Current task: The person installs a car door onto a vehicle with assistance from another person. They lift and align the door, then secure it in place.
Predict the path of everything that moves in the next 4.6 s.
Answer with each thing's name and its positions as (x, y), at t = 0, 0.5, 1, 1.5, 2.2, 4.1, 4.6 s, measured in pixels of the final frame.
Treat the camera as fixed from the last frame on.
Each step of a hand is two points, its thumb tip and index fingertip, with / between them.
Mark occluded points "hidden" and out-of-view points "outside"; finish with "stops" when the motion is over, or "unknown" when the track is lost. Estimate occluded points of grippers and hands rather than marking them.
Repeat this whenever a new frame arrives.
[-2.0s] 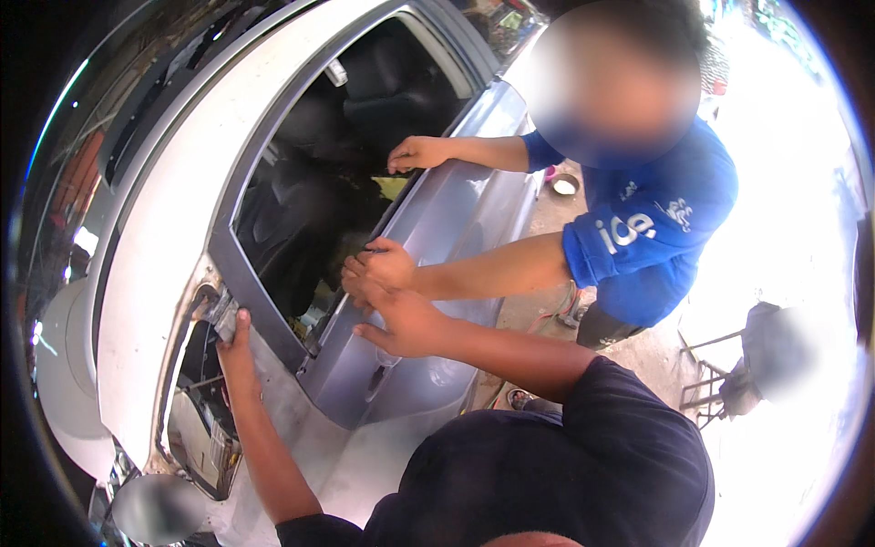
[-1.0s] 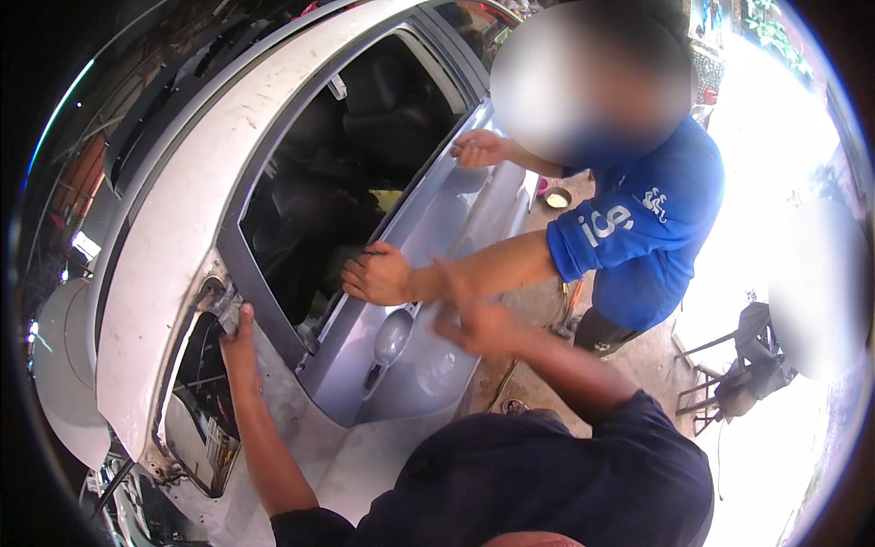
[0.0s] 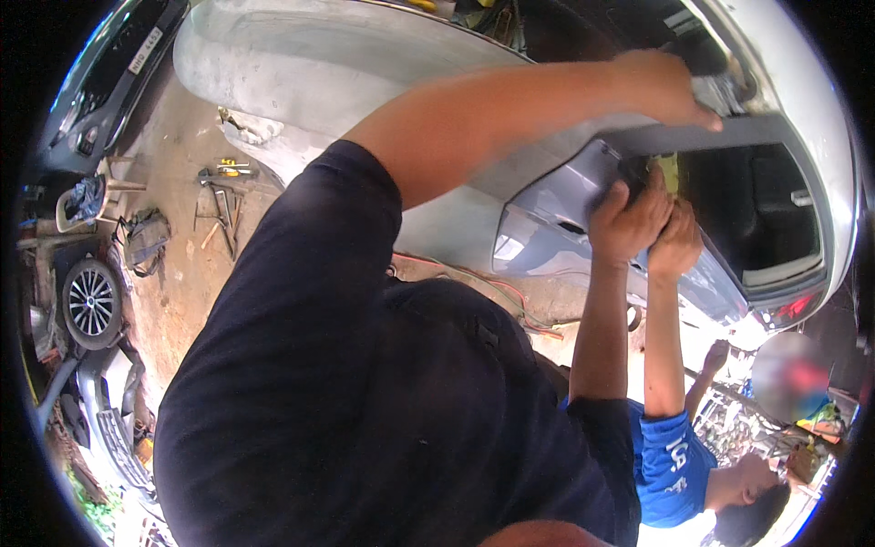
silver-blue car door: (670, 226) (668, 232) (680, 255) (652, 285) (628, 351) (692, 369) (692, 369)
brown wooden stick: hidden hidden hidden hidden hidden (643, 162) (660, 127)
left hand: (716, 135)/(663, 97) (717, 144)/(662, 113) (679, 125)/(626, 95) (674, 112)/(619, 76) (691, 127)/(642, 99) (629, 68)/(600, 37) (636, 67)/(603, 44)
right hand: (618, 172)/(653, 154) (619, 175)/(643, 164) (637, 150)/(663, 150) (570, 220)/(595, 230) (539, 338)/(586, 323) (640, 205)/(663, 168) (670, 161)/(685, 125)

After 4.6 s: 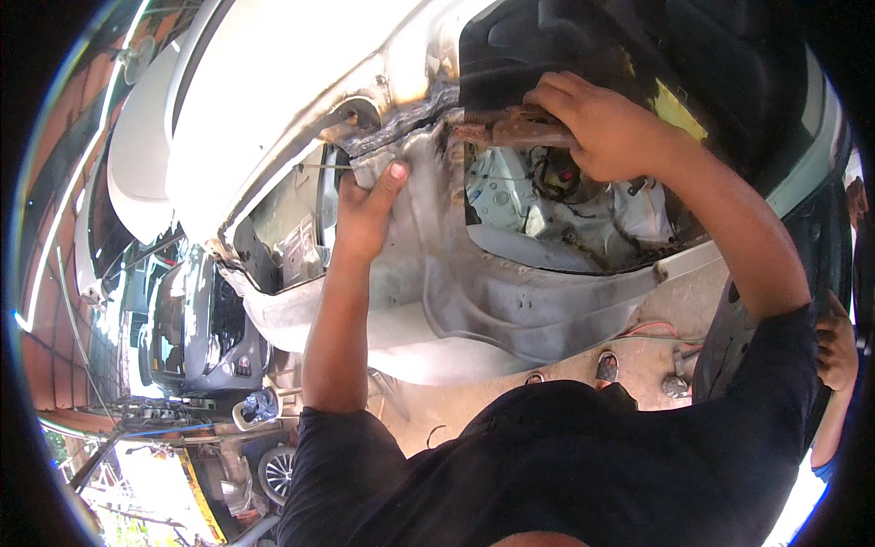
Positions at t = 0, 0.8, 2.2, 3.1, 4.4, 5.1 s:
silver-blue car door: (807, 294) (807, 294) (807, 294) (807, 294) (807, 294) (703, 405)
brown wooden stick: (526, 131) (516, 123) (515, 121) (509, 149) (507, 177) (507, 177)
left hand: (400, 160)/(397, 157) (404, 158)/(396, 147) (421, 167)/(405, 141) (399, 176)/(395, 155) (399, 204)/(398, 193) (357, 270)/(349, 247)
right hand: (578, 140)/(539, 97) (564, 129)/(531, 96) (562, 114)/(565, 84) (541, 163)/(547, 143) (635, 388)/(655, 374) (644, 520)/(687, 484)

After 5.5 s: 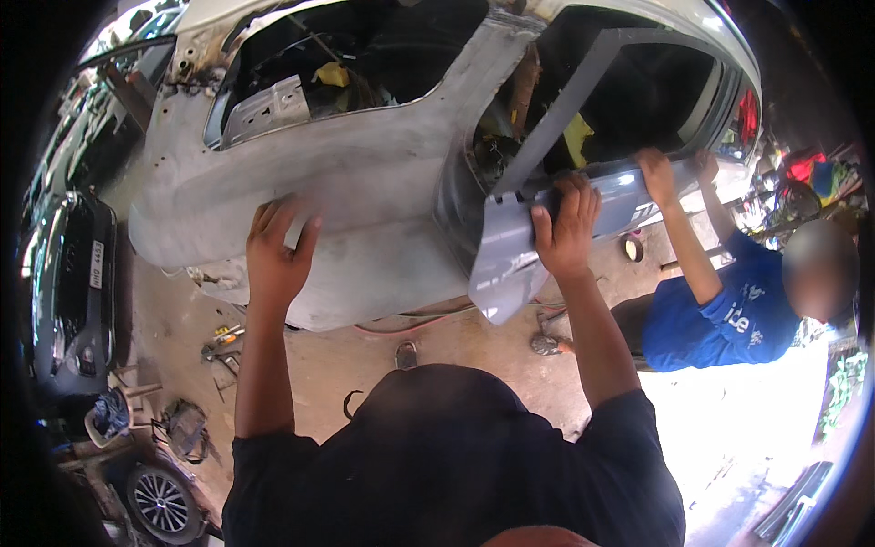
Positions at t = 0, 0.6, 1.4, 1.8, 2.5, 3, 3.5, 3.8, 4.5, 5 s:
silver-blue car door: (602, 191) (593, 154) (578, 156) (588, 163) (572, 174) (574, 168) (559, 185) (570, 172) (563, 193) (522, 276)
left hand: (313, 218)/(307, 200) (355, 257)/(349, 239) (310, 354)/(306, 356) (300, 346)/(329, 346) (300, 318)/(314, 298) (289, 313)/(305, 299) (301, 329)/(294, 302) (299, 327)/(292, 299) stops
right hand: (534, 207)/(559, 181) (522, 142)/(546, 130) (519, 131)/(545, 118) (525, 129)/(544, 113) (554, 132)/(564, 124) (527, 136)/(542, 118) (536, 123)/(552, 108) (559, 117)/(563, 105) (551, 132)/(564, 111) (461, 305)/(472, 289)

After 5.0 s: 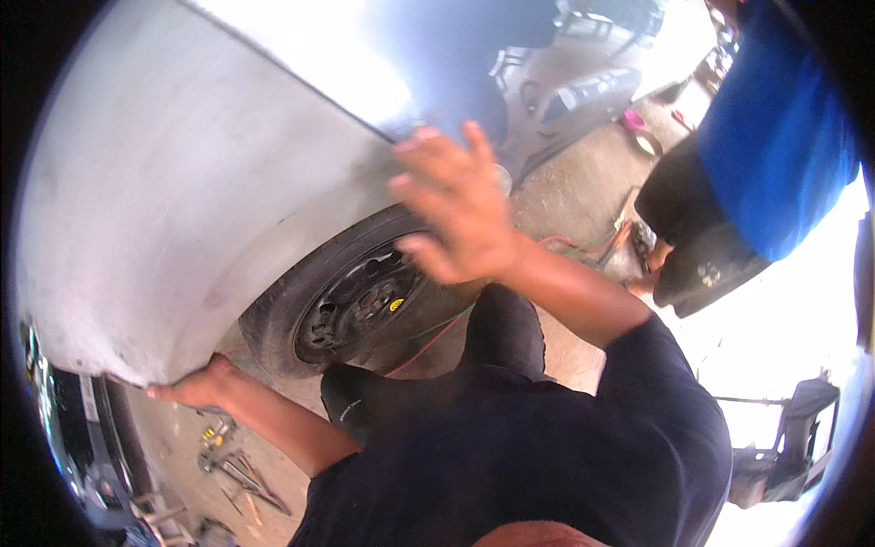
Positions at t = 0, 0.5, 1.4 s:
silver-blue car door: (479, 48) (479, 48) (525, 85)
right hand: (387, 234)/(375, 165) (502, 174)/(529, 127) (555, 135)/(562, 128)

